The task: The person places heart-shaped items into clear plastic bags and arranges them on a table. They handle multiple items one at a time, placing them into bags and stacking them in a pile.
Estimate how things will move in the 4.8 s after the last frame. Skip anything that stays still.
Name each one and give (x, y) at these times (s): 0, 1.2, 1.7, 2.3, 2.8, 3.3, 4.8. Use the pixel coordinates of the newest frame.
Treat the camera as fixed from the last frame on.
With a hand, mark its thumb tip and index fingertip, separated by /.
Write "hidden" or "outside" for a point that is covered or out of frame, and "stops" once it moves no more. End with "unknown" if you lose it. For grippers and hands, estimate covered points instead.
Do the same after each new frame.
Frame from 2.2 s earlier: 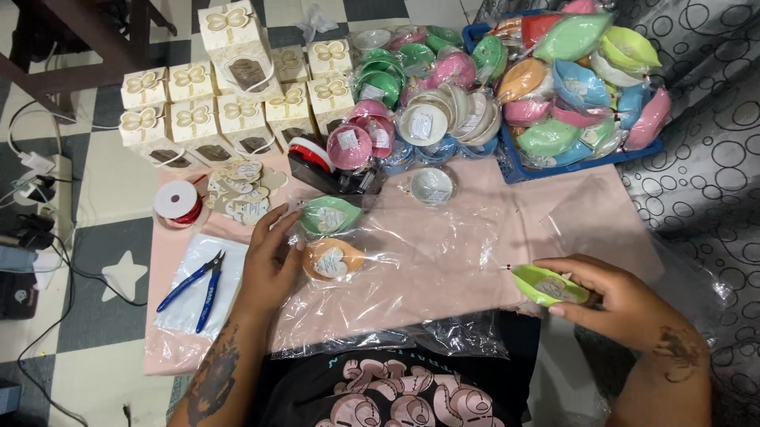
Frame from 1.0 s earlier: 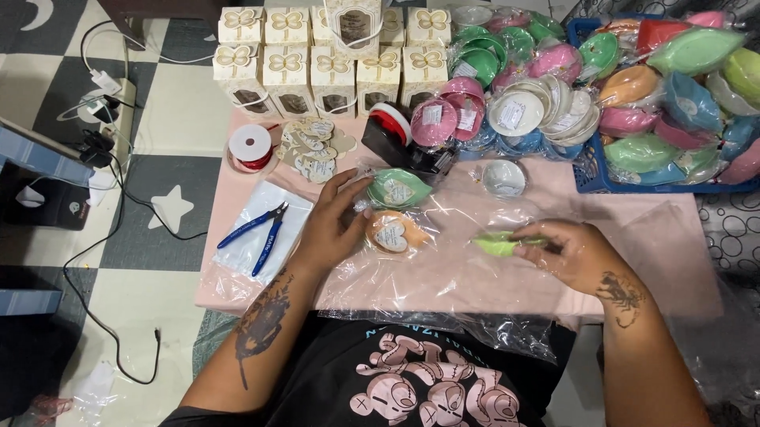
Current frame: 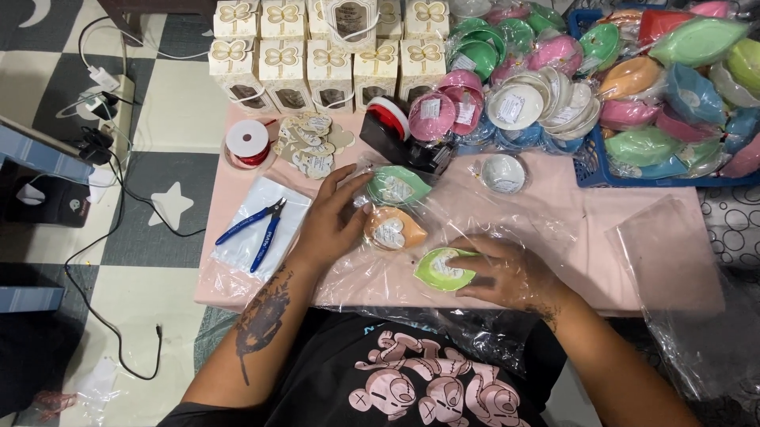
lime green leaf-shaped dish: (445, 268) (464, 254) (462, 259) (450, 237) (439, 242) (432, 265) (361, 275)
left hand: (365, 207)/(371, 174) (457, 285)/(457, 267) (455, 281)/(446, 269) (352, 236)/(355, 205) (340, 228)/(347, 190) (345, 233)/(354, 197) (353, 243)/(359, 203)
right hand: (456, 293)/(443, 262) (458, 292)/(449, 271) (454, 293)/(446, 272) (465, 265)/(444, 237) (461, 254)/(437, 217) (452, 288)/(444, 257) (402, 287)/(404, 272)

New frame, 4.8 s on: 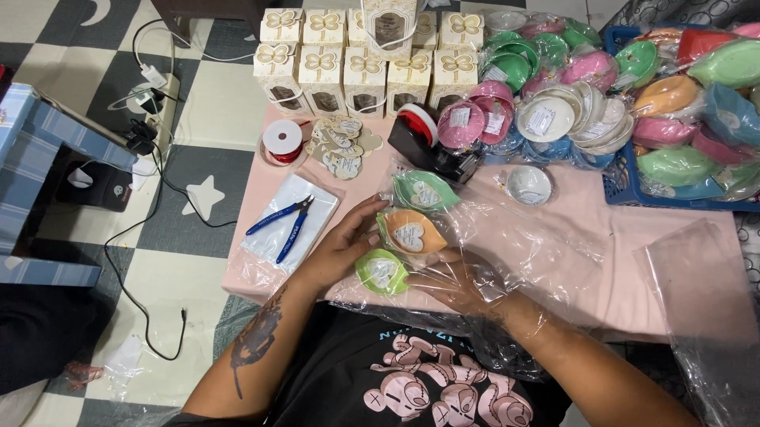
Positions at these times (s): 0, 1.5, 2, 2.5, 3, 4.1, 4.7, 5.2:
blue leaf-shaped dish: (734, 113) (734, 113) (734, 113) (734, 113) (737, 108) (646, 219) (609, 231) (609, 231)
pink leaf-shaped dish: (722, 148) (722, 148) (722, 148) (722, 148) (722, 148) (722, 148) (736, 141) (757, 144)
large clear plastic bag: (477, 263) (480, 262) (474, 265) (465, 275) stops
left hand: (376, 242)/(385, 204) (382, 233)/(379, 188) (375, 229)/(375, 191) (370, 225)/(371, 192) stops
right hand: (420, 290)/(424, 275) (416, 298)/(414, 274) (466, 293)/(455, 277) (725, 212)/(718, 196) (737, 144)/(746, 126) (686, 211)/(690, 193) (732, 171)/outside (751, 175)/(753, 162)

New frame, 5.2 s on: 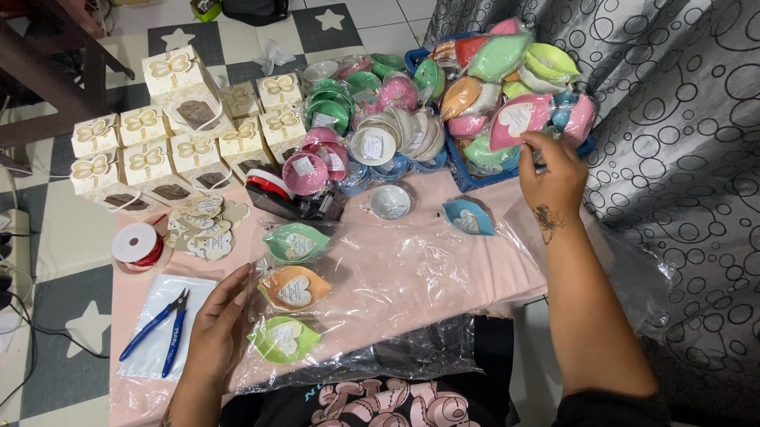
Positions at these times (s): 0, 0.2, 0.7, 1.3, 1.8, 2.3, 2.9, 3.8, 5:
pink leaf-shaped dish: (520, 120) (510, 128) (474, 196) (495, 300) (380, 304) (340, 329) (295, 337) (276, 342) (281, 345)
left hand: (245, 297)/(246, 268) (244, 297)/(246, 268) (244, 299)/(246, 269) (244, 301)/(245, 270) (248, 302)/(250, 272) (250, 306)/(247, 268) (249, 307)/(253, 272) (266, 317)/(258, 275) (260, 310)/(259, 274)
right hand: (527, 143)/(522, 134) (521, 151)/(515, 141) (463, 227)/(491, 195) (515, 316)/(489, 286) (406, 319)/(389, 298) (371, 335)/(356, 320) (339, 350)/(325, 322) (329, 327)/(290, 337) (320, 311)/(295, 288)

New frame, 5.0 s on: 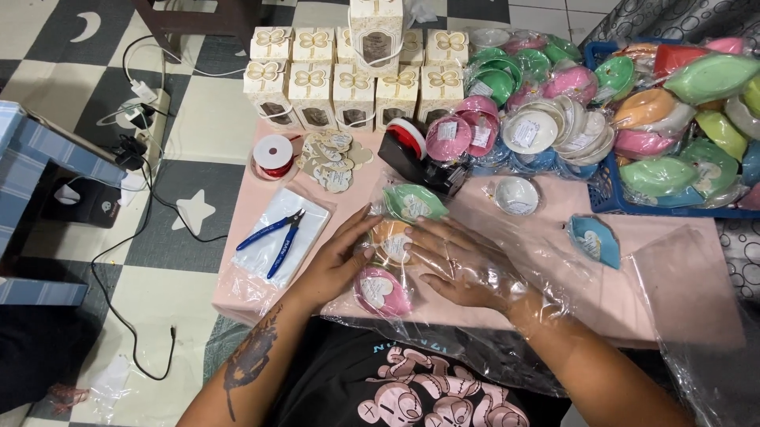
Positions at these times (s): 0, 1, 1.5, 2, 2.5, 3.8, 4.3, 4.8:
mint green leaf-shaped dish: (657, 176) (657, 176) (657, 176) (657, 176) (657, 176) (657, 176) (671, 172) outside
left hand: (370, 253)/(380, 219) (369, 254)/(379, 220) (367, 257)/(374, 217) (368, 256)/(375, 219) (366, 252)/(375, 216) (364, 245)/(368, 208) stops
right hand: (424, 275)/(411, 245) (411, 311)/(404, 300) (423, 293)/(410, 282) (417, 266)/(405, 250) (430, 277)/(420, 260) (692, 186)/(708, 160) (656, 194)/(683, 154) outside

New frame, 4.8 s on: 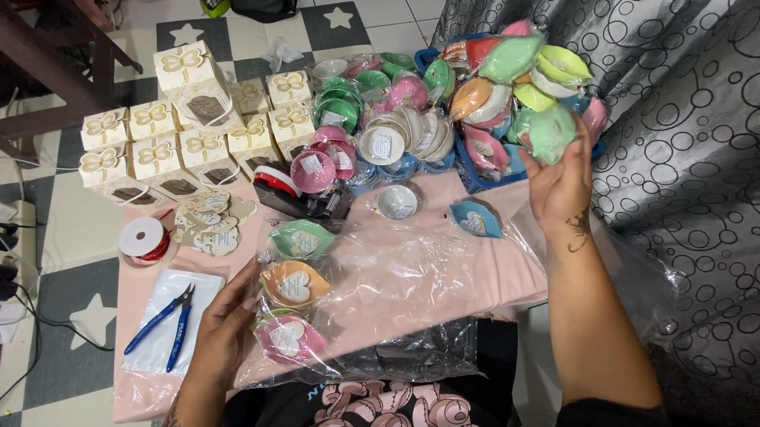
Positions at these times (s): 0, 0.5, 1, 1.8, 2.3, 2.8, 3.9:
mint green leaf-shaped dish: (550, 133) (546, 140) (481, 233) (419, 293) (362, 318) (350, 304) (298, 335)
orange leaf-shaped dish: (294, 282) (294, 282) (294, 282) (291, 286) (277, 294) (284, 284) (289, 286)
left hand: (255, 303)/(254, 266) (254, 303)/(254, 266) (253, 304)/(255, 269) (252, 309)/(253, 272) (258, 311)/(253, 273) (272, 314)/(255, 272) (258, 308)/(258, 272)
right hand: (577, 144)/(569, 114) (589, 146)/(535, 120) (498, 247)/(493, 217) (442, 315)/(425, 300) (383, 324)/(368, 317) (374, 303)/(357, 294) (330, 351)/(304, 337)

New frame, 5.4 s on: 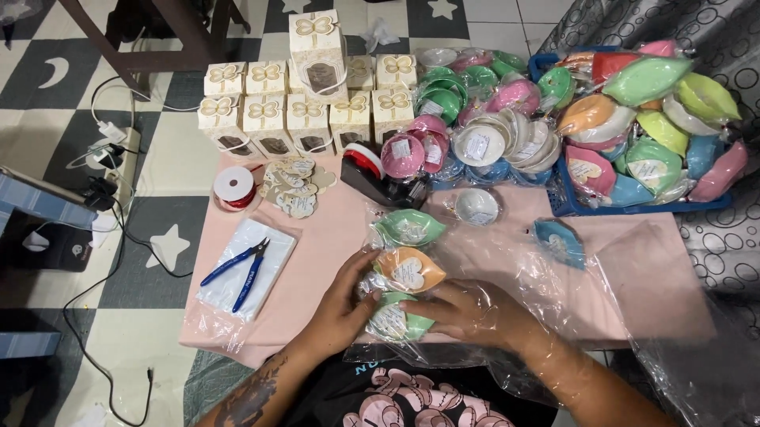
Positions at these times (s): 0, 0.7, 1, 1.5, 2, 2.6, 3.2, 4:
mint green leaf-shaped dish: (398, 317) (393, 314) (393, 314) (390, 318) (382, 317) (375, 316) stops
orange leaf-shaped dish: (410, 270) (400, 266) (394, 274) stops
large clear plastic bag: (475, 302) (468, 299) (458, 299) (468, 301) (470, 302) (454, 303) (459, 307) (453, 310)
left hand: (378, 292)/(379, 252) (381, 238)/(373, 193) (354, 286)/(336, 229) (349, 369)/(330, 300) (335, 346)/(329, 298) (335, 316)/(324, 275) (354, 297)/(346, 251) (356, 304)/(349, 250)
right hand: (423, 335)/(405, 305) (429, 280)/(422, 269) (436, 301)/(418, 277) (421, 334)/(399, 304) (416, 329)/(391, 319) (413, 316)/(395, 301) (399, 357)/(381, 350) (384, 380)/(356, 361)

